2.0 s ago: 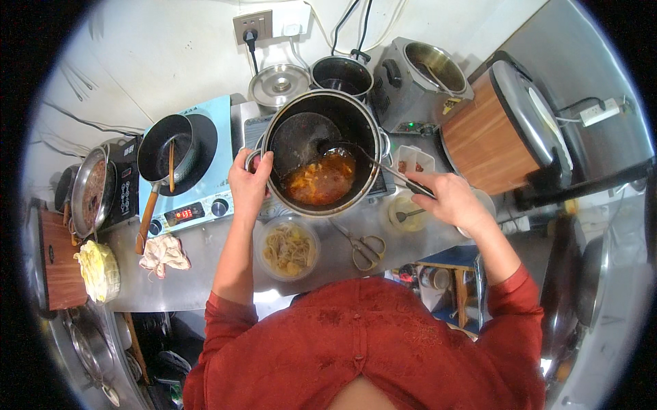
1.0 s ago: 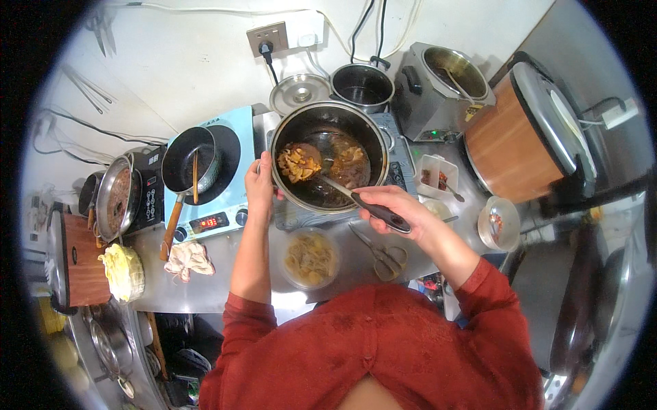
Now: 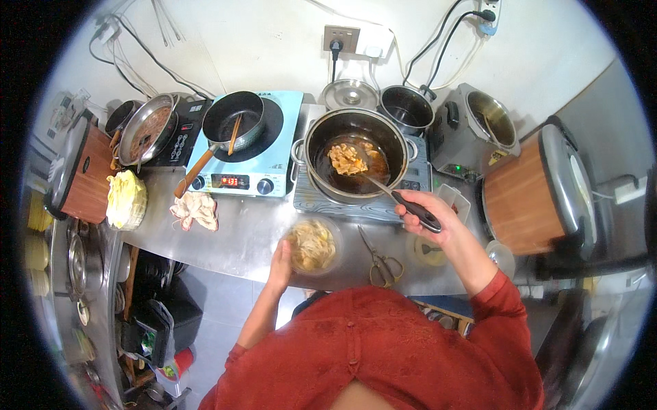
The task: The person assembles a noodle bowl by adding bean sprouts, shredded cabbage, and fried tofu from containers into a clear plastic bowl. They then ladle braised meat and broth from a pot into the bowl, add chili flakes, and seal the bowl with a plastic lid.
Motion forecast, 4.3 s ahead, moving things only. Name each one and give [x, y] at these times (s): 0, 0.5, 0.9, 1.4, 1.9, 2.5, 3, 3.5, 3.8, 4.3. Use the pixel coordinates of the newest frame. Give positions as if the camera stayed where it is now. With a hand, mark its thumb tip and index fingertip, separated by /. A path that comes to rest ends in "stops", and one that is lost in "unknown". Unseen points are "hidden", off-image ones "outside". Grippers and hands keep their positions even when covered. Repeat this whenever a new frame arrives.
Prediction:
black-handled ladle: [384, 189] [345, 210] [313, 223] [309, 229] [320, 229] [328, 214] [397, 168] [373, 186] [369, 191] [345, 199]
clear plastic noodle bowl: [312, 246] [274, 213] [253, 217] [254, 221] [253, 215] [258, 211] [268, 213] [273, 212] [278, 208] [272, 207]
left hand: [283, 240]/[291, 237] [246, 217]/[266, 204] [228, 225]/[250, 206] [226, 223]/[251, 207] [227, 219]/[255, 202] [226, 216]/[255, 201] [231, 219]/[261, 207] [241, 219]/[269, 206] [247, 214]/[274, 200] [244, 215]/[264, 203]
right hand: [405, 191]/[400, 196] [382, 220]/[366, 215] [343, 258]/[332, 230] [344, 264]/[333, 231] [349, 274]/[343, 246] [365, 259]/[357, 229] [404, 193]/[406, 179] [399, 188]/[387, 191] [408, 207]/[391, 200] [394, 252]/[383, 219]

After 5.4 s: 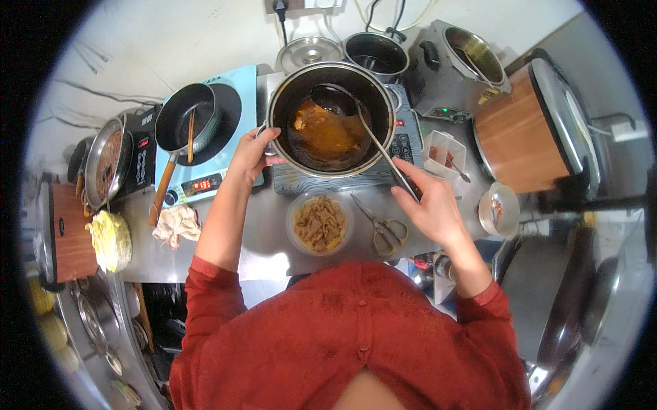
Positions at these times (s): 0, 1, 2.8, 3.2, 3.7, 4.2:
steel two-handled pot: [332, 121] [342, 131] [320, 116] [321, 117] [319, 117] [328, 121]
black-handled ladle: [376, 142] [367, 195] [365, 257] [371, 252] [384, 199] [374, 171]
left hand: [277, 127]/[280, 129] [296, 138]/[288, 142] [275, 114]/[279, 121] [276, 115]/[278, 123] [275, 120]/[277, 124] [283, 138]/[281, 137]
right hand: [398, 189]/[399, 158] [374, 233]/[376, 214] [390, 286]/[379, 269] [384, 291]/[384, 264] [394, 275]/[401, 241] [396, 217]/[399, 187]

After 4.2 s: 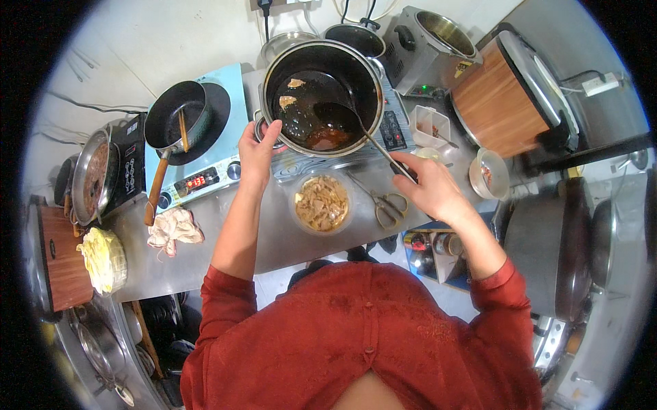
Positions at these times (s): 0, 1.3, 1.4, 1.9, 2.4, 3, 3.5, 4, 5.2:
black-handled ladle: [372, 140] [378, 209] [374, 218] [365, 218] [358, 210] [375, 228] [373, 213] [379, 98] [394, 154]
left hand: [278, 122]/[275, 123] [268, 99]/[268, 105] [266, 100]/[266, 107] [234, 135]/[235, 135] [221, 181]/[222, 177] [240, 191]/[242, 187] [263, 212]/[272, 207] [276, 242]/[276, 236] [255, 251]/[258, 248]
right hand: [399, 180]/[397, 154] [424, 228]/[400, 221] [416, 236]/[395, 229] [402, 223]/[387, 222] [396, 212]/[387, 214] [416, 233]/[393, 237] [418, 236]/[389, 232] [396, 125]/[382, 107] [446, 144]/[413, 145]

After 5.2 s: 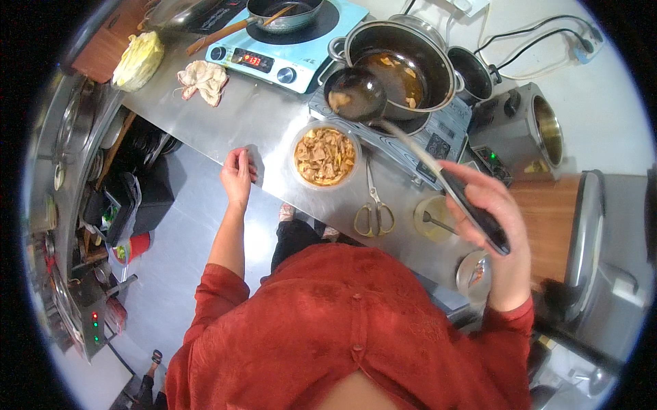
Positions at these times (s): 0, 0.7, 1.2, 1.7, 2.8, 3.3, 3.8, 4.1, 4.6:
black-handled ladle: [416, 149] [362, 181] [368, 189] [428, 91] stops
yellow-handled scissors: [373, 202] [373, 202] [373, 202] [373, 202] [350, 193] [419, 117] [365, 188] [369, 193] [386, 184]
left hand: [244, 151]/[248, 152] [245, 150]/[249, 149] [244, 149]/[248, 149] [243, 149]/[248, 150] [275, 151]/[285, 148] [296, 149]/[306, 156] [302, 148]/[311, 150] [295, 147]/[309, 143] [285, 145]/[299, 138]
right hand: [471, 187]/[441, 168] [388, 231]/[386, 192] [392, 243]/[389, 204] [453, 123]/[444, 97] [353, 211]/[348, 183] [407, 136]/[421, 106] [358, 204]/[364, 177] [360, 216]/[367, 183] [383, 210]/[386, 172]

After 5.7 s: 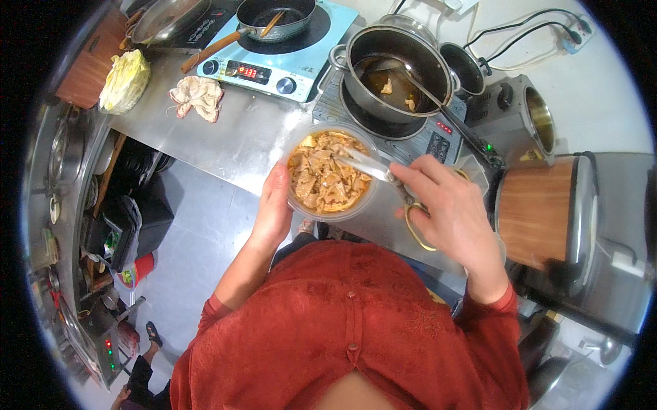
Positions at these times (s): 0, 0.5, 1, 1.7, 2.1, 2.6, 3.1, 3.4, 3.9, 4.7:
clear plastic noodle bowl: [330, 172] [331, 167] [335, 160] [331, 154] [329, 155] [328, 155] [326, 157] [327, 160] [325, 159] [332, 162]
yellow-handled scissors: [399, 181] [407, 176] [444, 112] [415, 158] [404, 164] [395, 174] [389, 185] [403, 165] [423, 167] [387, 155]
right hand: [405, 212]/[396, 173] [413, 197]/[405, 161] [443, 137]/[448, 107] [416, 180]/[413, 144] [412, 186]/[403, 151] [412, 197]/[395, 164] [403, 206]/[390, 171] [417, 190]/[404, 155] [437, 190]/[426, 154] [401, 179]/[387, 148]

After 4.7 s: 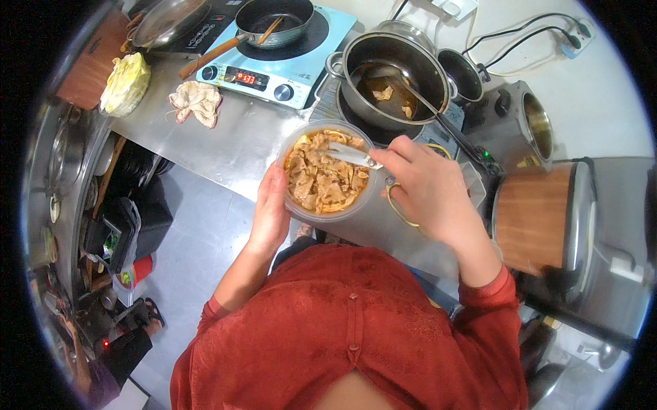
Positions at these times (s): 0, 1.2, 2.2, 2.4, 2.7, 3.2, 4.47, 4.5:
black-handled ladle: [434, 111] [434, 111] [442, 104] [438, 106] [449, 110] [445, 139] [419, 172] [417, 174]
yellow-handled scissors: [381, 164] [366, 198] [383, 209] stops
left hand: [276, 168]/[294, 153] [278, 165]/[296, 153] [299, 146]/[285, 139] [321, 79]/[305, 77] [344, 67]/[342, 70] [331, 91]/[322, 92] [332, 87]/[319, 89] [332, 83]/[318, 87]
right hand: [395, 188]/[381, 157] [382, 223]/[366, 188] [445, 160]/[453, 129] [443, 152]/[446, 120] [449, 158]/[456, 130] [447, 210]/[458, 176] [450, 227]/[442, 200] [450, 231]/[441, 205]

